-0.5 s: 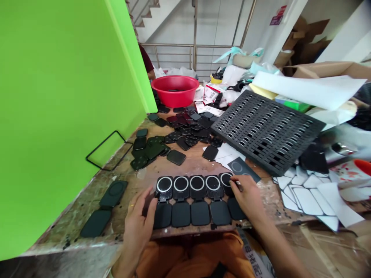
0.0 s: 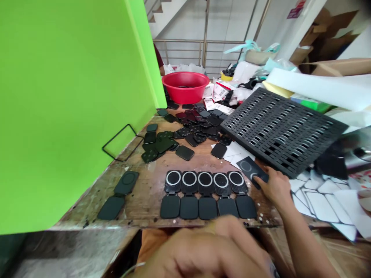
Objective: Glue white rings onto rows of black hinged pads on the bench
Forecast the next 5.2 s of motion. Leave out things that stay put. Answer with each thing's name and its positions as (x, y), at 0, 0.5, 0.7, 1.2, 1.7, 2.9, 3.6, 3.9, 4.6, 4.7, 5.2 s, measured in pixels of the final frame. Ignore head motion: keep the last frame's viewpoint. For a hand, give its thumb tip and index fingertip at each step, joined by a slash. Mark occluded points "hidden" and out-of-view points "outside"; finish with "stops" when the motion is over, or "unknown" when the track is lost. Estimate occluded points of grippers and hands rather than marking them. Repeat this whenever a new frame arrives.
backing sheet with black border: (252, 171) (255, 170) (231, 176) (204, 193) (201, 203) hidden (189, 193) (188, 192) (230, 221) (252, 205) (358, 199)
dark cover with embossed circle: (246, 166) (253, 162) (226, 164) (205, 179) (201, 189) hidden (157, 217) (156, 215) (194, 232) (192, 223) (191, 226)
dark cover with embossed circle: (257, 178) (258, 179) (229, 186) (200, 204) (200, 210) hidden (190, 210) (187, 208) (243, 155) (282, 160) (316, 167)
right hand: (255, 176)/(264, 169) (265, 174)/(265, 174) (242, 178)/(240, 177) (208, 188)/(202, 185) (204, 185)/(203, 191) (195, 225)/(185, 212) (204, 193)/(198, 189) (205, 197)/(196, 193) (242, 199)/(255, 166) (266, 193)/(285, 167) (340, 197)/(332, 182)

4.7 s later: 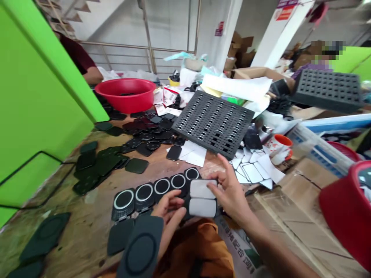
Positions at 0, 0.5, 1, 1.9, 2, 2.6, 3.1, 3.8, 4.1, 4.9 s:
black hinged pad: (122, 219) (122, 219) (122, 219) (102, 234) (97, 235) (139, 258) (143, 259) stops
backing sheet with black border: (203, 198) (261, 165) (237, 202) stops
dark cover with embossed circle: (141, 249) (139, 254) outside (73, 275) outside outside outside outside outside outside
dark cover with embossed circle: (213, 151) (235, 150) (143, 206) (148, 198) (149, 200) (157, 220) (156, 230) stops
left hand: (185, 206)/(180, 194) (187, 212)/(183, 201) (145, 221)/(141, 226) (108, 235)/(89, 212) (97, 235)/(85, 215) (139, 255)/(150, 216) (142, 257)/(156, 218) (142, 258)/(157, 219) (143, 245)/(155, 222) (142, 243)/(154, 219)
right hand: (209, 184)/(218, 156) (249, 168)/(246, 158) (167, 201)/(166, 179) (154, 191)/(160, 193) (155, 192)/(160, 194) (163, 207)/(166, 207) (162, 215)/(171, 217) (161, 215)/(172, 217) (160, 216)/(171, 219) (162, 215)/(168, 221)

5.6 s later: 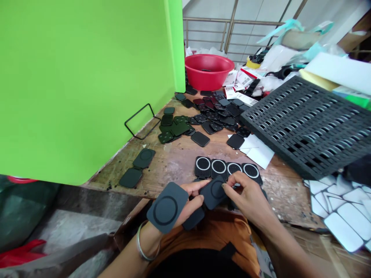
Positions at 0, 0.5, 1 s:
right hand: (225, 184)/(231, 191) (225, 180)/(227, 188) (218, 187)/(223, 182)

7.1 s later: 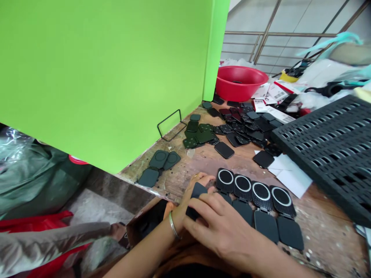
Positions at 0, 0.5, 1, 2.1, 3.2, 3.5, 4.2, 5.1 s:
black hinged pad: (224, 191) (224, 191) (224, 191) (212, 204) (216, 208) stops
dark cover with embossed circle: (197, 199) (212, 204) (277, 177) (232, 196) stops
right hand: (199, 227)/(183, 220) (231, 231)/(219, 225) (293, 197)/(297, 191) (242, 190)/(243, 194) (240, 191)/(240, 195) (241, 191)/(240, 193) (240, 191)/(241, 194) (241, 192)/(244, 200)

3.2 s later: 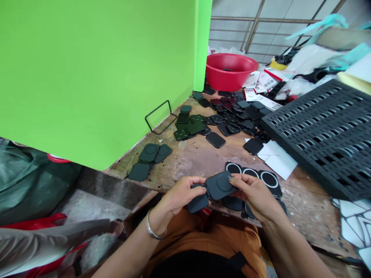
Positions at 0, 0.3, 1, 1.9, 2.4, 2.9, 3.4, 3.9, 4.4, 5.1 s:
black hinged pad: (207, 195) (207, 195) (207, 196) (208, 193) (209, 193) (182, 179) (163, 168) (146, 158) stops
dark cover with embossed circle: (221, 185) (221, 185) (221, 185) (220, 183) (219, 184) (192, 168) (168, 158) (149, 150) stops
backing sheet with black border: hidden hidden hidden (280, 159) (280, 159) (280, 159) (280, 159) (279, 157) (279, 156) (203, 187)
left hand: (209, 192)/(214, 185) (210, 191)/(214, 185) (210, 192)/(214, 183) (211, 186)/(213, 182) (209, 187)/(213, 181) (180, 173)/(182, 167) unknown
right hand: (229, 178)/(229, 181) (229, 178)/(230, 180) (229, 178)/(231, 181) (230, 179)/(233, 185) (228, 180)/(238, 184) (228, 168)/(226, 181) (270, 167)/(266, 168) (270, 162)/(275, 164) (299, 156)/(290, 150) (206, 172)/(203, 173)

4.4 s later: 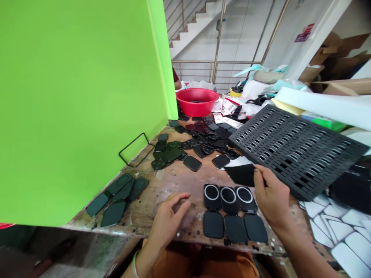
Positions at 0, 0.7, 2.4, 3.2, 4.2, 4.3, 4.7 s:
backing sheet with black border: (242, 175) (177, 223) (183, 194) (171, 211) (228, 210) (259, 206) outside
dark cover with embossed circle: hidden (179, 212) (183, 207) (161, 229) (200, 232) (204, 233) hidden
dark cover with embossed circle: hidden (182, 232) hidden (183, 217) (250, 178) (274, 177) outside
left hand: (189, 202)/(191, 195) (178, 211)/(181, 204) (185, 205)/(184, 198) (162, 227)/(165, 211) unknown
right hand: (256, 173)/(251, 167) (182, 204)/(179, 206) (198, 223)/(192, 218) (192, 209)/(188, 207) (244, 210)/(260, 183) (274, 210)/(297, 190) (367, 232)/outside

